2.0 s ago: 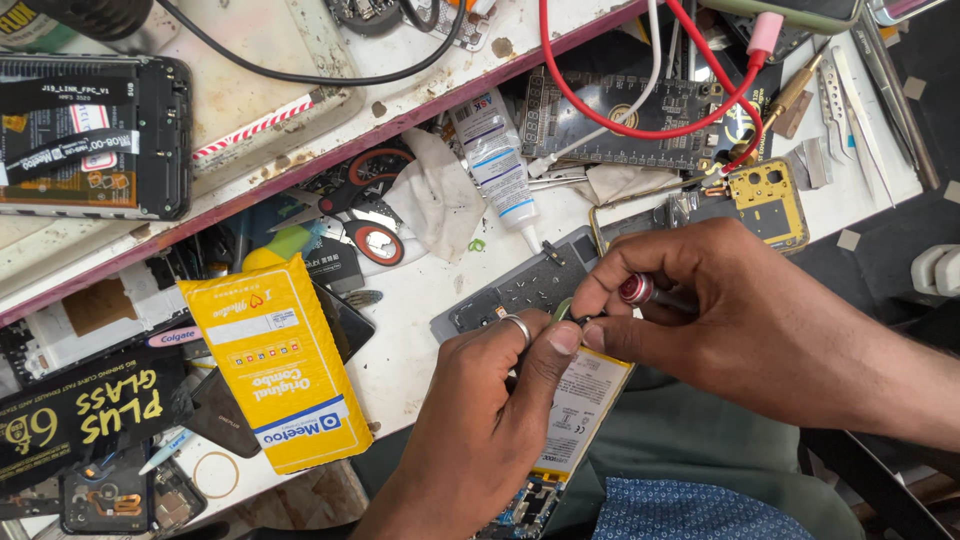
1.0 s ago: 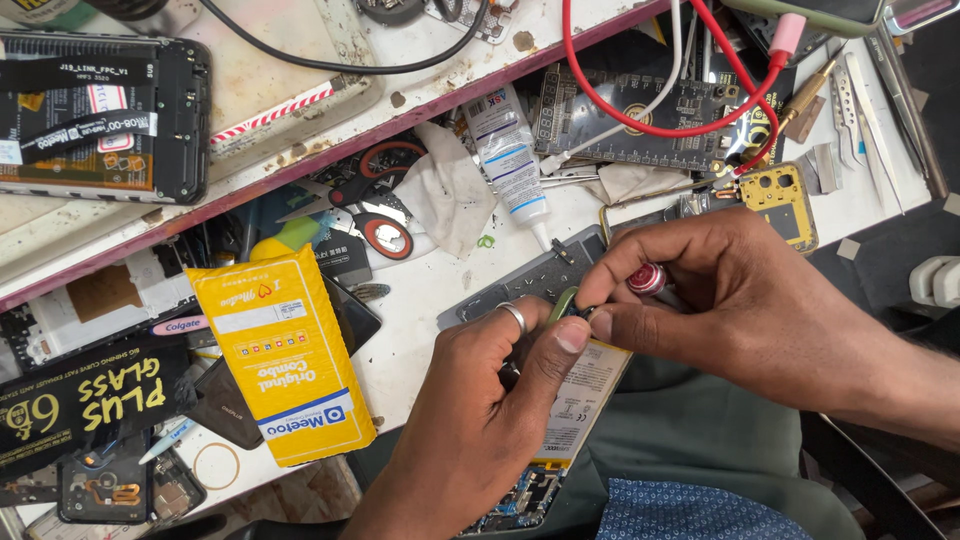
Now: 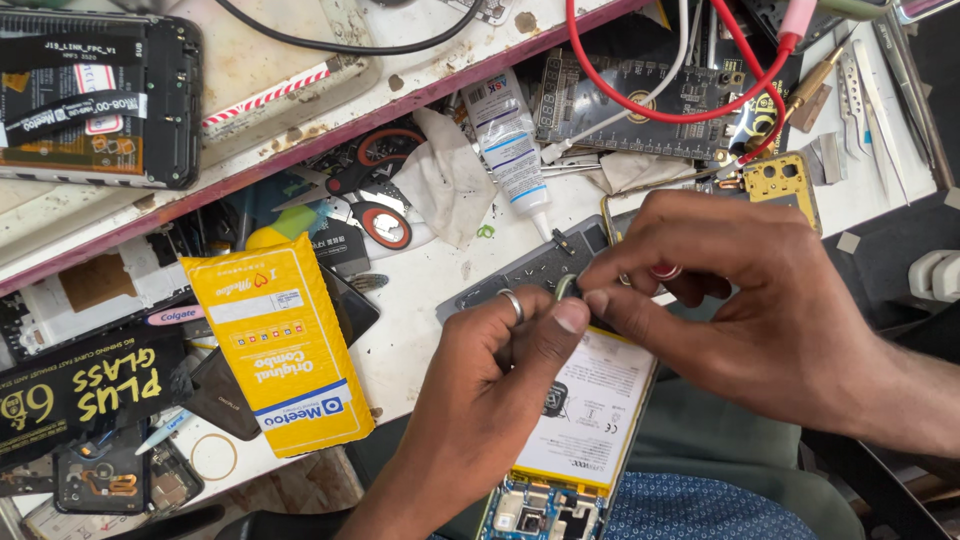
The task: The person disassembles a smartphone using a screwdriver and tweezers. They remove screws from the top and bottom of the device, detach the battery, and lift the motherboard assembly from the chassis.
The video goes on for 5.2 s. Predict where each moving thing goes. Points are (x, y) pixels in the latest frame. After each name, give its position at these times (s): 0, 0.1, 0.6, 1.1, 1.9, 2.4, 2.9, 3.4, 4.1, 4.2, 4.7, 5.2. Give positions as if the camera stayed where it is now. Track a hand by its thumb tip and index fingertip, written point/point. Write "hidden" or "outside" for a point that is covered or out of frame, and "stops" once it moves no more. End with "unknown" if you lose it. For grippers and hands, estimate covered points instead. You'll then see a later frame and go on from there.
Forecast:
opened green smartphone: (578, 413) (552, 404) (450, 348) (487, 380) (503, 414) (477, 388) (434, 333) (443, 333) (479, 349) (491, 364) (516, 391) (540, 389)
red-capped precision screwdriver: (666, 273) (682, 251) (659, 239) (638, 229) (660, 290) (702, 218) (696, 218) (657, 279) (666, 241) (679, 230) (670, 271) (679, 242)
yellow-edged phone battery: (582, 405) (561, 389) (451, 320) (500, 361) (520, 393) (490, 370) (440, 313) (447, 314) (482, 331) (495, 348) (526, 384) (548, 375)
black phone speaker cover: (603, 312) (581, 290) (446, 227) (536, 279) (563, 322) (591, 254) (587, 253) (569, 257) stops
left hand: (576, 314)/(577, 367) (544, 304)/(560, 340) (387, 233)/(440, 252) (502, 281)/(521, 317) (556, 358)/(551, 348) (518, 330)/(511, 320) (438, 256)/(449, 253) (449, 257)/(462, 252) (480, 281)/(493, 271) (497, 299)/(508, 286) (543, 354)/(546, 325) (501, 289)/(542, 319)
right hand: (608, 309)/(589, 283) (608, 274)/(606, 258) (586, 297)/(561, 271) (585, 287)/(545, 207) (593, 313)/(571, 291) (614, 228)/(593, 194) (617, 238)/(602, 215) (623, 298)/(616, 271) (597, 244)/(607, 247) (589, 238)/(593, 243) (600, 331)/(581, 312) (609, 275)/(595, 286)

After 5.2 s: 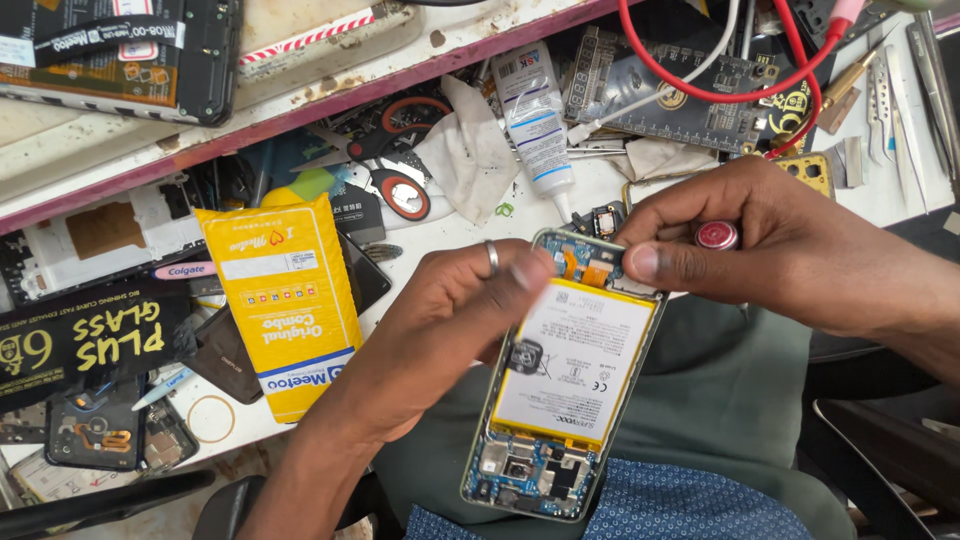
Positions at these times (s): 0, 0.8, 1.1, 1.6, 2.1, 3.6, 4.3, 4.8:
opened green smartphone: (564, 375) (538, 336) (565, 338) (567, 300) (560, 311) (582, 335) (584, 350) (576, 349)
red-capped precision screwdriver: (715, 237) (675, 319) (667, 304) (662, 307) (662, 320) (658, 372) (662, 380) (653, 378)
yellow-edged phone battery: (573, 361) (569, 354) (574, 360) (568, 335) (581, 344) hidden hidden hidden
left hand: (539, 268)/(572, 304) (512, 264)/(498, 241) (441, 198)/(465, 198) (546, 283)/(490, 221) (566, 298)/(556, 264) (577, 354)/(576, 307) (599, 359)/(578, 312) (578, 355)/(593, 325)
right hand: (642, 265)/(622, 278) (649, 398)/(611, 391) (594, 368)/(568, 351) (580, 361)/(548, 326) (582, 372)/(577, 355) (602, 407)/(633, 360) (614, 418)/(622, 374) (608, 423)/(626, 377)

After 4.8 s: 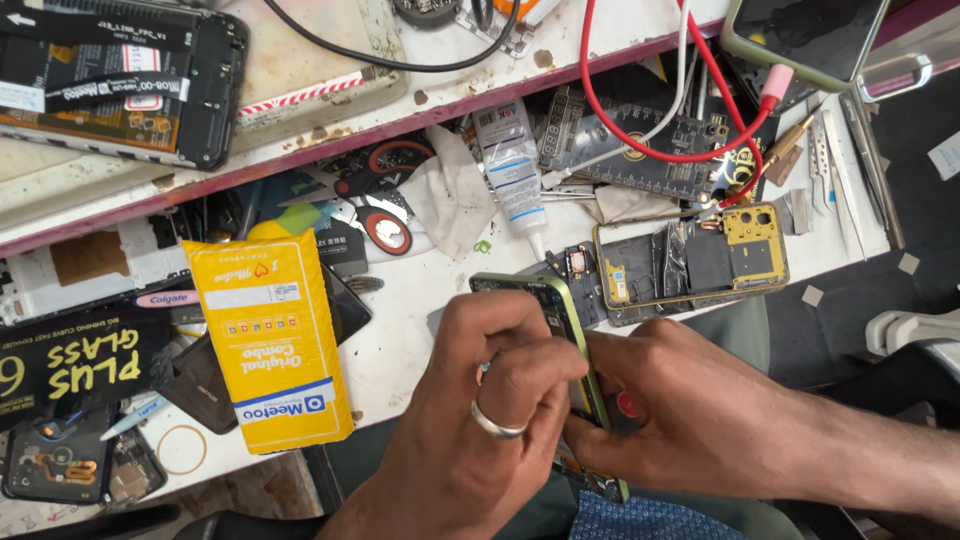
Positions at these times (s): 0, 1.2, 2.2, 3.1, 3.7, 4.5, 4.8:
opened green smartphone: (558, 375) (550, 374) (546, 373) (547, 376) (535, 385) (516, 398) (515, 398)
red-capped precision screwdriver: (630, 405) hidden hidden (636, 399) (651, 384) (726, 239) (731, 247)
yellow-edged phone battery: hidden hidden hidden (566, 405) (545, 424) (526, 430) (525, 427)
left hand: (559, 381)/(573, 352) (593, 421)/(601, 405) (585, 411)/(609, 368) (583, 396)/(570, 376) (452, 312)/(458, 262) (382, 280)/(565, 298) (389, 285)/(549, 294)
right hand: (587, 448)/(605, 404) (585, 440)/(588, 390) (599, 430)/(600, 399) (593, 438)/(593, 389) (572, 439)/(540, 400) (679, 241)/(691, 223) (766, 204)/(741, 179)

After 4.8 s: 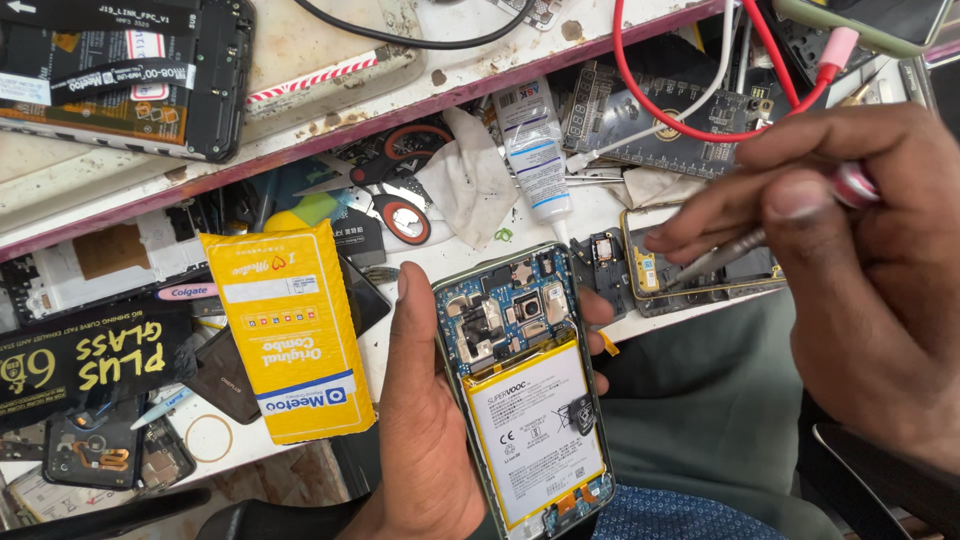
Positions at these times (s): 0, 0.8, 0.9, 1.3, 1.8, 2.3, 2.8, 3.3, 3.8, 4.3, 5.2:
opened green smartphone: (525, 397) (538, 400) (538, 400) (549, 404) (543, 402) (554, 407) (553, 407) (550, 409) (555, 415) (557, 415) (538, 361)
red-capped precision screwdriver: (758, 237) (787, 282) (794, 288) (645, 301) (799, 277) (798, 274) (790, 294) (790, 349) (766, 231) (778, 252) (637, 398)
yellow-edged phone battery: (535, 428) (549, 439) (549, 439) (559, 440) (552, 437) (561, 441) (560, 442) (559, 444) (556, 448) (559, 449) (544, 388)
left hand: (393, 281)/(560, 288) (427, 286)/(575, 279) (426, 287)/(573, 281) (438, 289)/(571, 252) (428, 282)/(582, 252) (448, 279)/(596, 275) (444, 285)/(593, 286) (447, 285)/(594, 296) (473, 284)/(605, 300) (457, 279)/(606, 298) (389, 257)/(521, 246)
right hand: (798, 190)/(769, 162) (779, 263)/(842, 214) (780, 278)/(820, 234) (702, 367)/(769, 384) (808, 254)/(798, 229) (862, 234)/(857, 173) (810, 276)/(820, 215) (749, 301)/(788, 246) (724, 217)/(801, 144) (718, 200)/(723, 174) (566, 439)/(523, 396)

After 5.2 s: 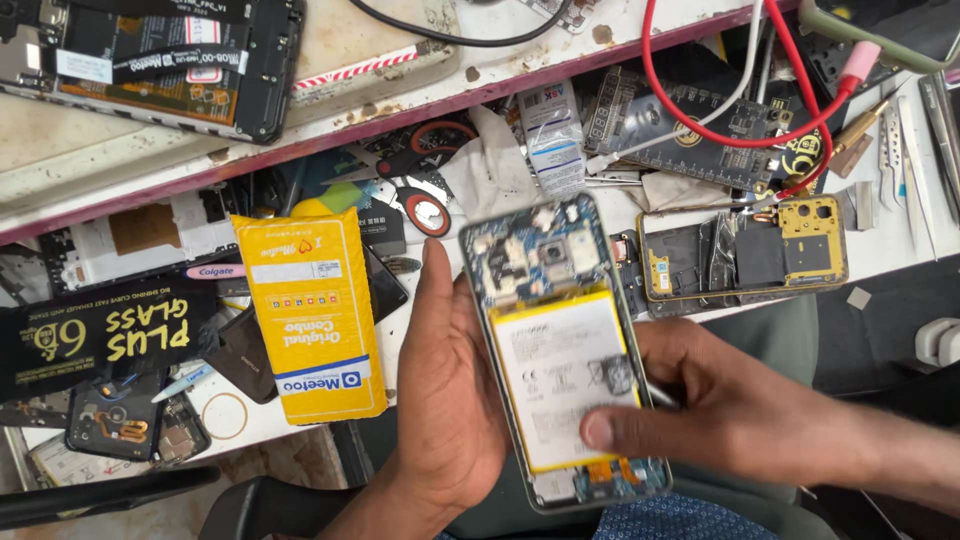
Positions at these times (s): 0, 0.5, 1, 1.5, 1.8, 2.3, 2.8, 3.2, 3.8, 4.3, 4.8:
opened green smartphone: (564, 354) (537, 324) (531, 340) (540, 351) (539, 343) (530, 336) (411, 280) (423, 290) (517, 318) (525, 324) (531, 317)
red-capped precision screwdriver: (660, 396) (649, 356) hidden hidden hidden (732, 339) (799, 207) (831, 155) (843, 184) (858, 174) (791, 258)
yellow-edged phone battery: (569, 381) (547, 356) (546, 364) (557, 378) (550, 388) (591, 330) (685, 162) (679, 163) (753, 236) (734, 234) (734, 234)
left hand: (424, 244)/(552, 240) (439, 275)/(582, 259) (426, 263)/(591, 277) (415, 268)/(595, 291) (422, 263)/(605, 286) (426, 273)/(574, 260) (303, 212)/(431, 197) (333, 206)/(451, 201) (495, 254)/(547, 232) (536, 290)/(567, 246) (581, 319)/(583, 260)
right hand: (589, 432)/(545, 389) (591, 389)/(618, 373) (602, 370)/(631, 371) (616, 390)/(642, 381) (632, 403)/(639, 380) (650, 359)/(657, 338) (720, 191)/(722, 166) (745, 169)/(729, 153) (772, 215)/(765, 201) (791, 211)/(803, 197) (704, 328)/(713, 313)

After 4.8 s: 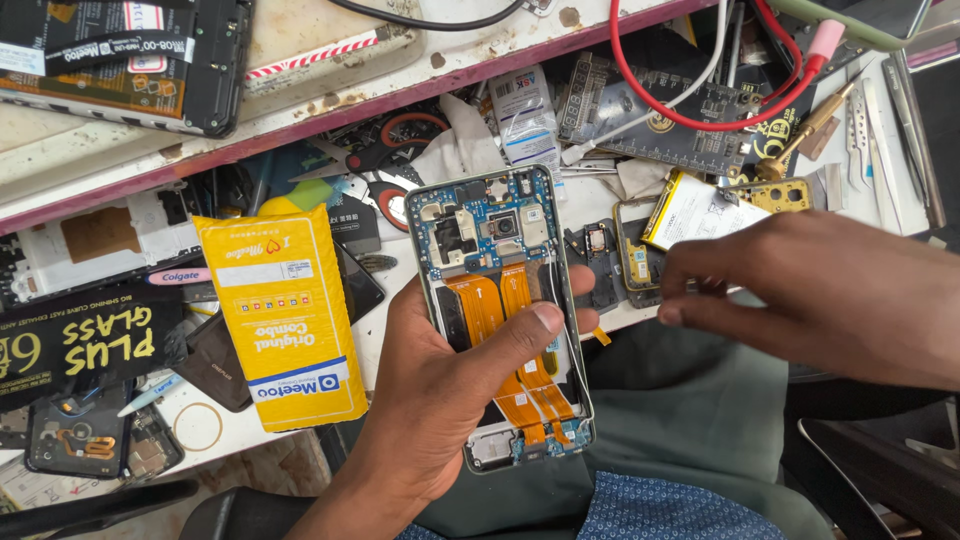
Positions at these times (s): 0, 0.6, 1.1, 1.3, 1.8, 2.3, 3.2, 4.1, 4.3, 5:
opened green smartphone: (499, 318) (498, 323) (482, 323) (472, 321) (467, 317) (487, 327) (487, 336) (518, 347) (519, 351) (480, 334)
red-capped precision screwdriver: (754, 248) (664, 374) (655, 367) (652, 360) hidden hidden (657, 377) (671, 345) (672, 348) (666, 382)
left hand: (549, 318)/(550, 258) (549, 315)/(546, 264) (533, 307)/(520, 257) (522, 304)/(510, 254) (496, 294)/(499, 247) (506, 286)/(521, 258) (479, 271)/(503, 260) (490, 289)/(528, 267) (488, 283)/(529, 271) (381, 266)/(500, 247)
right hand: (674, 321)/(683, 305) (608, 416)/(624, 414) (593, 406)/(609, 405) (583, 398)/(569, 389) (597, 416)/(575, 355) (608, 412)/(581, 394) (601, 419)/(581, 398) (610, 377)/(609, 373) (607, 377)/(608, 377) (605, 457)/(641, 416)

